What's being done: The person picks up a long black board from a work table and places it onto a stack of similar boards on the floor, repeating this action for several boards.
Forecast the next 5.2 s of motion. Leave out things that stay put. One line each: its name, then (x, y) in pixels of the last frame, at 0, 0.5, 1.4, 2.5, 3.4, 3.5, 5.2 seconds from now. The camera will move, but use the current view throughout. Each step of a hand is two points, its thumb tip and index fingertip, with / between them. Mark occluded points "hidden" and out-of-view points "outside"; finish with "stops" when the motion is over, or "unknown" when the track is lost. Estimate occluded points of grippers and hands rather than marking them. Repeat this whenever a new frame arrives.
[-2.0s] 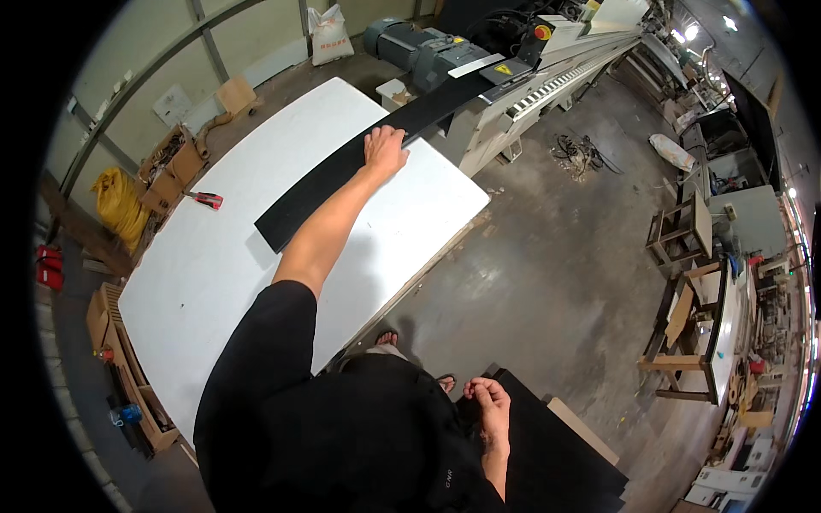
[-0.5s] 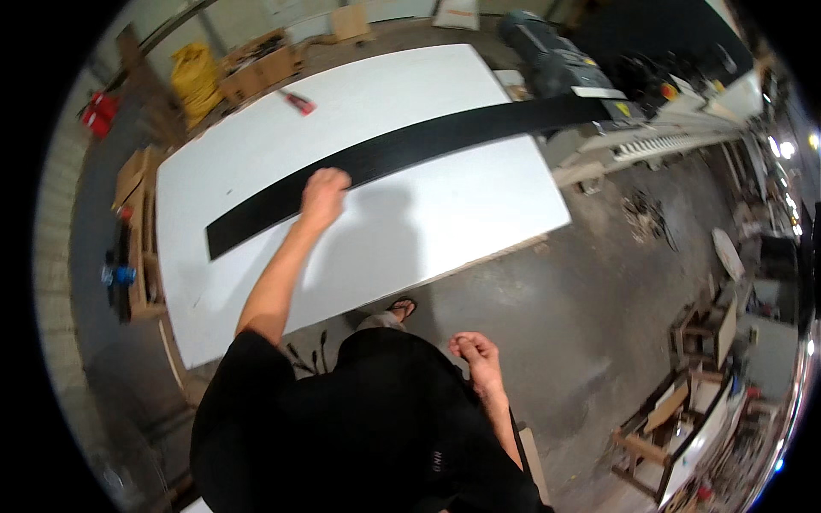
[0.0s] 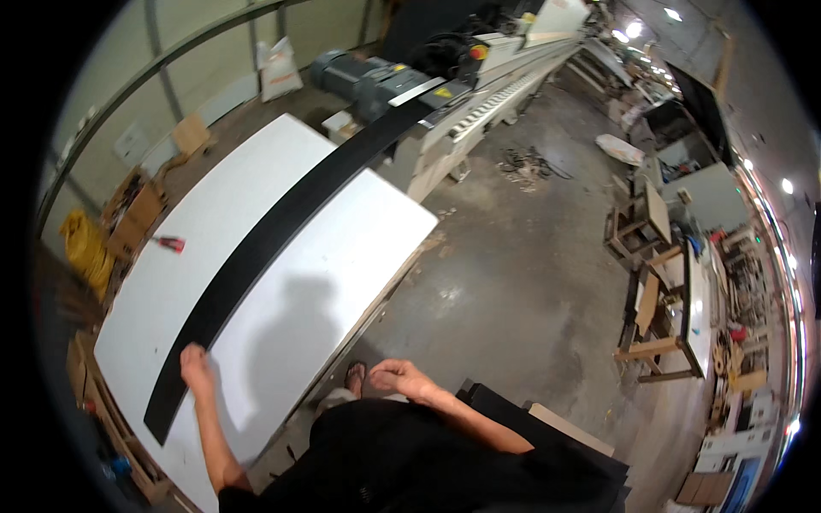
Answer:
long black board: (269, 231) (248, 263) (273, 290) (348, 262) (472, 329) (472, 330) (491, 414)
left hand: (203, 355)/(201, 353) (179, 401)/(177, 393) (181, 442)/(177, 438) (202, 210)/(207, 206) (360, 190)/(368, 185) (359, 191)/(367, 186) (195, 162)/(200, 165)
right hand: (377, 375)/(372, 375) (315, 252)/(308, 253) (300, 264)/(298, 267) (530, 346)/(520, 331) (561, 466)/(565, 448) (561, 466)/(565, 448) (545, 446)/(539, 436)

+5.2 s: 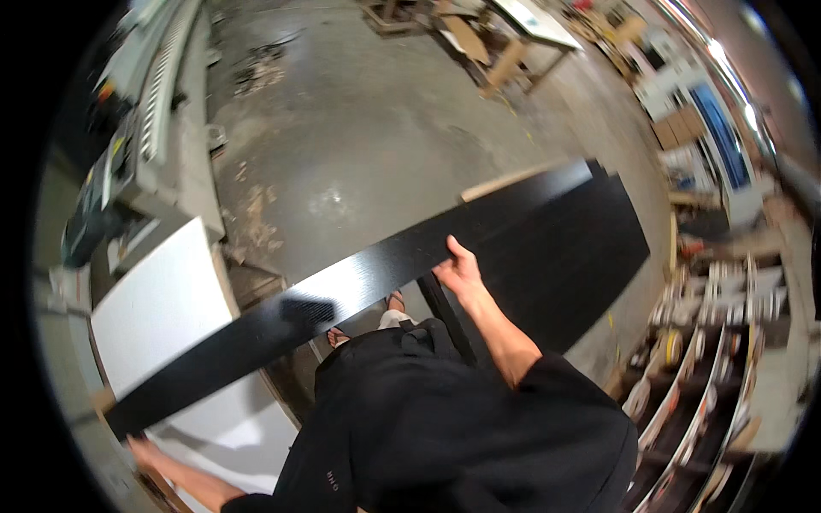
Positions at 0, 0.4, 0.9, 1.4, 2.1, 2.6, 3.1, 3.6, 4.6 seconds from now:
long black board: (385, 267) (454, 238) (496, 211) (492, 213) (502, 210) (511, 196) (516, 200) (494, 212) (497, 224)
left hand: (121, 430)/(123, 425) (125, 428)/(126, 424) (145, 395)/(134, 373) (269, 328)/(263, 319) (331, 316)/(329, 303) (330, 308)/(329, 298) (354, 288)/(351, 280) (390, 288)/(378, 291) (438, 268)/(433, 253)
right hand: (451, 237)/(436, 237) (472, 225)/(457, 223) (476, 239)/(464, 236) (453, 276)/(448, 281) (471, 250)/(457, 256) (468, 245)/(455, 247) (482, 243)/(471, 244) (423, 336)/(434, 330) (430, 340)/(443, 331)

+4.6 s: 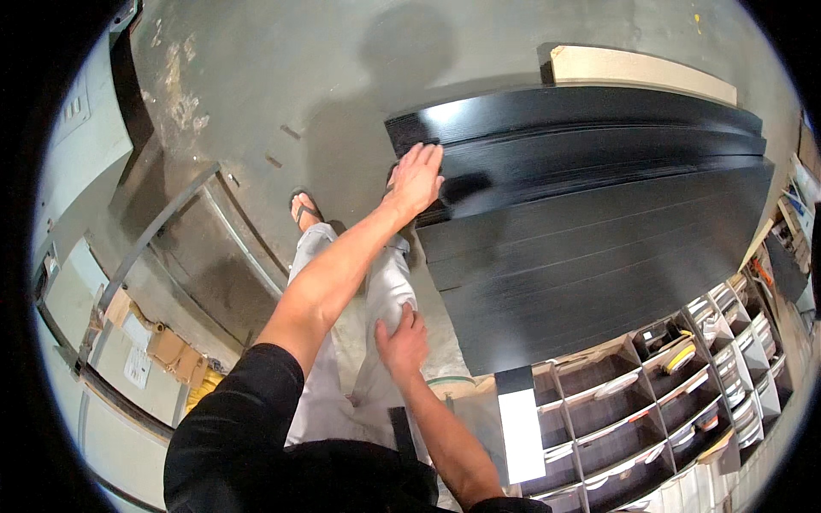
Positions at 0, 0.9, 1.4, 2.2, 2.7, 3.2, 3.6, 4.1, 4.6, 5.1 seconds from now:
long black board: (590, 151) (595, 154) (659, 199) stops
long black board: hidden hidden hidden hidden hidden (63, 317) (74, 329) (88, 344) (91, 340) (123, 373)
left hand: (440, 177)/(438, 145) (478, 168)/(475, 142) (406, 277)/(399, 273) (255, 325)/(259, 313) (88, 390)/(82, 392) (89, 373)/(79, 376) unknown
right hand: (383, 324)/(411, 305) (390, 323)/(418, 302) (393, 319)/(419, 294) (386, 286)/(397, 259) (386, 250)/(391, 243) (391, 324)/(397, 319) (350, 342)/(353, 342) (406, 315)/(408, 314) (440, 280)/(441, 278) (402, 293)/(406, 298)

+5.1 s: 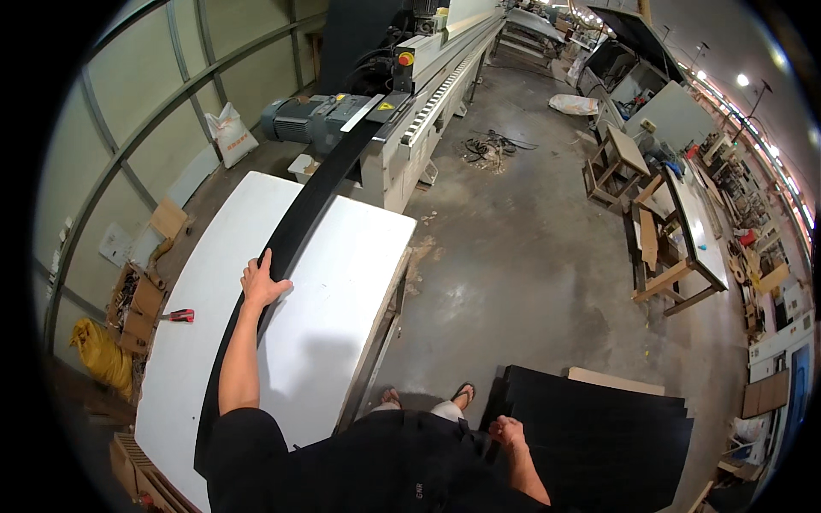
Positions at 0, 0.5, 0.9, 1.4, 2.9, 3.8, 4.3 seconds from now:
long black board: (266, 273) (256, 298) (251, 313) (282, 332) (500, 375) (537, 394) (567, 397)
left hand: (287, 288)/(265, 251) (258, 348)/(234, 306) (247, 396)/(220, 354) (276, 477)/(241, 440) (444, 378)/(465, 340) (429, 333)/(440, 326) (500, 370)/(495, 364)
right hand: (497, 421)/(497, 424) (463, 362)/(459, 365) (388, 300)/(384, 298) (310, 271)/(313, 281) (525, 382)/(520, 377) (536, 408)/(531, 403) (511, 420)/(501, 417)

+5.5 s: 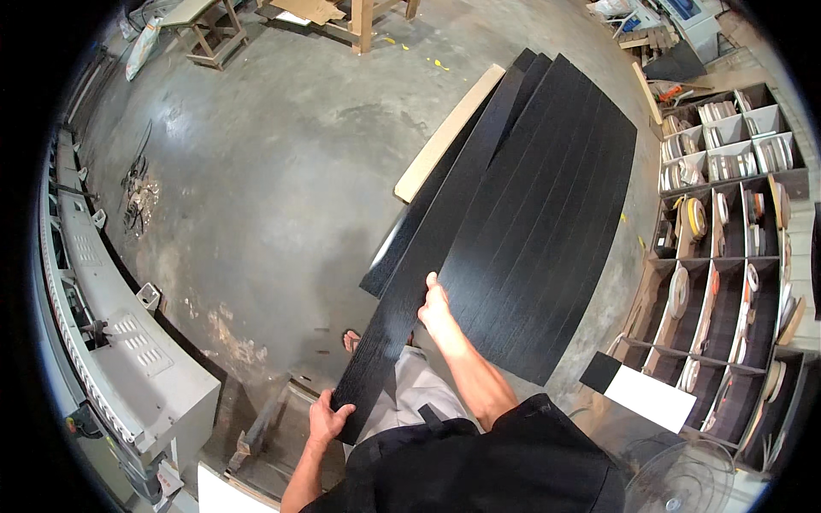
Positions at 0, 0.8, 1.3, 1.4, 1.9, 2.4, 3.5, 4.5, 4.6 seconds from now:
long black board: (428, 250) (447, 197) (430, 212) (416, 222) (417, 225) (417, 224) (463, 229) stops
left hand: (352, 408)/(335, 394) (375, 318)/(372, 303) (394, 294)/(386, 282) (381, 307)/(359, 306) (400, 301)/(391, 309) (401, 295)/(391, 288) (427, 369)/(429, 372) (264, 486)/(262, 483) (260, 493)/(257, 491)
right hand: (432, 272)/(423, 278) (424, 378)/(430, 375) (415, 404)/(436, 384) (415, 403)/(436, 382) (425, 401)/(443, 379) (427, 399)/(446, 376) (428, 400)/(437, 370) (432, 300)/(435, 299) (429, 299)/(433, 298)

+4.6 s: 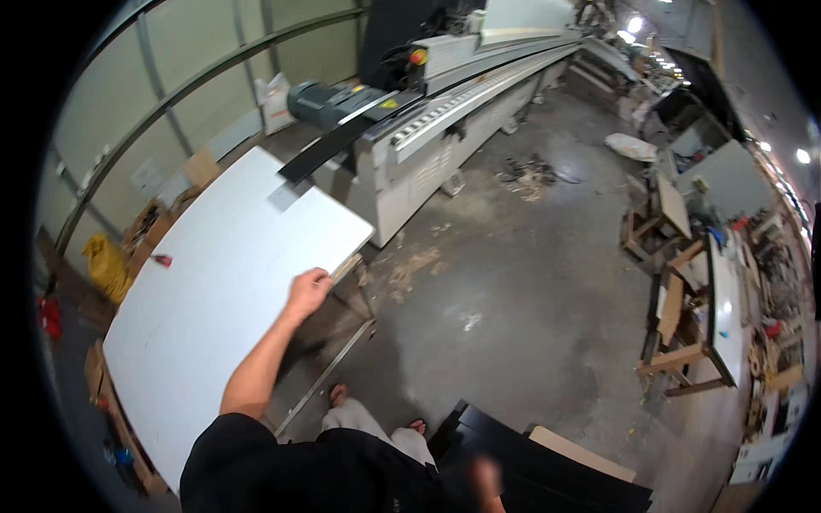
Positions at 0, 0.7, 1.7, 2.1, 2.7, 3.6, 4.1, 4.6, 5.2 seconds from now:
long black board: (326, 146) (290, 172) (257, 210) (243, 226) (247, 221) (225, 248) (213, 262) (221, 292) (348, 369)
left hand: (328, 282)/(326, 277) (283, 222)/(266, 191) (278, 239)/(263, 201) (272, 242)/(256, 204) (267, 246)/(251, 207) (266, 245)/(250, 209) (259, 251)/(248, 213) (233, 328)/(225, 288) (329, 392)/(346, 347)
right hand: (473, 463)/(474, 466) (414, 458)/(414, 458) (422, 444)/(422, 446) (419, 454)/(418, 457) (418, 449)/(418, 452) (418, 453)/(418, 454) (415, 450)/(414, 452) (380, 400)/(377, 404) (351, 375)/(331, 376)

